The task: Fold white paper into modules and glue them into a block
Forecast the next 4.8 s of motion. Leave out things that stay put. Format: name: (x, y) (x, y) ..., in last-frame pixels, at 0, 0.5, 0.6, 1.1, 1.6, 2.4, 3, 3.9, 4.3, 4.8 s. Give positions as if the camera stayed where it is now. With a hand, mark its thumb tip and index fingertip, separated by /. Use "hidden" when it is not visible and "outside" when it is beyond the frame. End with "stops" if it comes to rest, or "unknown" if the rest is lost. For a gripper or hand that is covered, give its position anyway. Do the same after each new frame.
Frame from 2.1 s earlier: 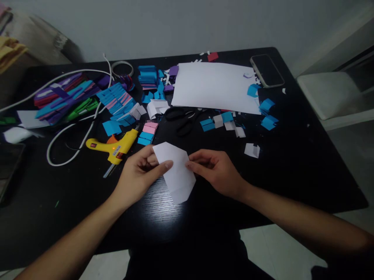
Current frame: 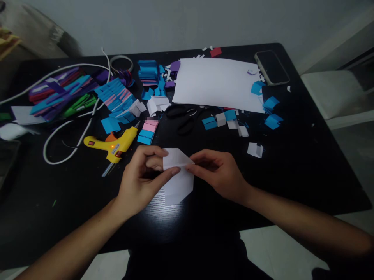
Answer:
folded white paper: (178, 177) (174, 183) (174, 181) (179, 146) (174, 145) (164, 154) (181, 167) (182, 172) (181, 171) (178, 169)
left hand: (176, 171)/(166, 155) (166, 181)/(178, 169) (163, 182)/(177, 170) (178, 177)/(176, 172) (179, 168)/(161, 151) (176, 165)/(176, 161) (181, 171)/(175, 150) (167, 168)/(178, 168) (177, 170)/(175, 155) (175, 170)/(178, 164)
right hand: (185, 170)/(185, 165) (192, 178)/(185, 171) (192, 183)/(185, 175) (188, 180)/(189, 175) (186, 171)/(196, 152) (182, 176)/(186, 162) (188, 164)/(191, 153) (188, 167)/(190, 162) (189, 168)/(187, 158) (190, 169)/(189, 165)

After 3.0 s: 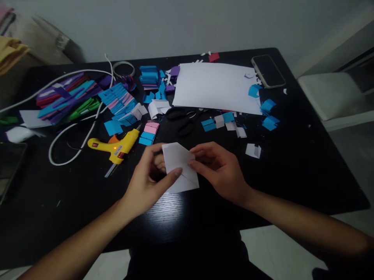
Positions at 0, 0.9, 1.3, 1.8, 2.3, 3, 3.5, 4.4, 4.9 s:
folded white paper: (181, 167) (182, 172) (181, 171) (178, 169) (183, 186) (181, 166) (181, 169) stops
left hand: (181, 171)/(175, 150) (168, 168)/(178, 168) (177, 170)/(176, 155) (176, 170)/(178, 164) (179, 169)/(178, 172) (174, 162)/(171, 161) (176, 163)/(173, 157) (176, 190)/(178, 173) (175, 175)/(174, 170)
right hand: (188, 165)/(190, 154) (188, 167)/(189, 162) (189, 168)/(187, 159) (189, 169)/(188, 165) (185, 170)/(185, 167) (186, 165)/(191, 156) (188, 164)/(186, 155) (193, 181)/(185, 175) (191, 167)/(187, 167)

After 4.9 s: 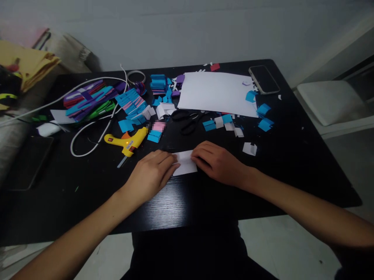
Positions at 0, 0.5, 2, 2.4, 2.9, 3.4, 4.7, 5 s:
left hand: (178, 167)/(178, 163) (178, 159)/(177, 160) (176, 160)/(175, 159) (176, 160)/(179, 154) (173, 167)/(183, 164) (176, 169)/(183, 162) (178, 162)/(177, 159) (171, 161)/(179, 161)
right hand: (193, 160)/(189, 161) (188, 155)/(189, 157) (189, 156)/(188, 157) (190, 154)/(184, 149) (188, 160)/(186, 161) (190, 160)/(185, 161) (187, 162)/(190, 163) (193, 158)/(187, 157)

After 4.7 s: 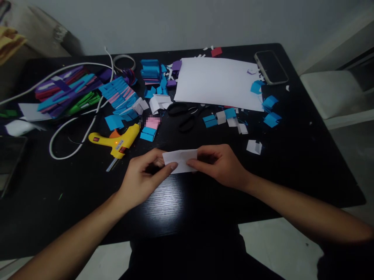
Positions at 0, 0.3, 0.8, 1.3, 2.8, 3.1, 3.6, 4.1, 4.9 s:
left hand: (176, 165)/(175, 162) (168, 164)/(176, 164) (169, 173)/(179, 169) (176, 170)/(179, 165) (171, 162)/(172, 158) (171, 160)/(172, 157) (175, 162)/(176, 160) (173, 161)/(175, 160) (174, 164)/(175, 164)
right hand: (186, 165)/(189, 165) (193, 161)/(187, 160) (187, 163)/(184, 157) (184, 169)/(182, 163) (187, 160)/(188, 155) (187, 159)/(188, 155) (186, 163)/(186, 161) (186, 162)/(186, 160) (186, 165)/(186, 163)

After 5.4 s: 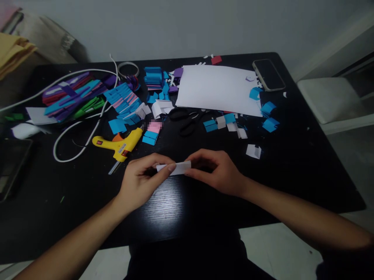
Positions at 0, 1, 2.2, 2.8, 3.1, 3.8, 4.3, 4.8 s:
folded white paper: (176, 168) (182, 176) (180, 175) (180, 175) (180, 175) (180, 172) (178, 168) (180, 167)
left hand: (173, 165)/(173, 166) (178, 173)/(177, 177) (176, 171)/(173, 176) (176, 172)/(173, 177) (176, 171)/(174, 176) (176, 168)/(175, 169) (173, 166)/(174, 162) (182, 177)/(180, 162)
right hand: (185, 175)/(185, 164) (185, 171)/(186, 167) (186, 169)/(188, 166) (186, 169)/(188, 167) (186, 169)/(188, 167) (187, 167)/(189, 165) (185, 179)/(184, 159) (185, 181)/(184, 156)

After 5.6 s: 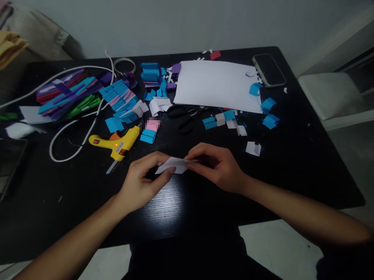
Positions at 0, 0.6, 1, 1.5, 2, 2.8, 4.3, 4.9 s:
yellow hot glue gun: (119, 145) (119, 145) (119, 145) (119, 145) (119, 145) (119, 145) (117, 144) (112, 140)
left hand: (173, 168)/(176, 165) (165, 166)/(178, 163) (159, 164)/(175, 160) (170, 163)/(172, 157) (171, 167)/(176, 162) (173, 171)/(179, 165) (111, 143)/(114, 131) (103, 152)/(108, 137)
right hand: (189, 166)/(185, 162) (194, 166)/(182, 170) (188, 181)/(177, 174) (185, 185)/(174, 174) (188, 169)/(179, 168) (190, 167)/(180, 163) (191, 167)/(183, 164) (192, 166)/(177, 159)

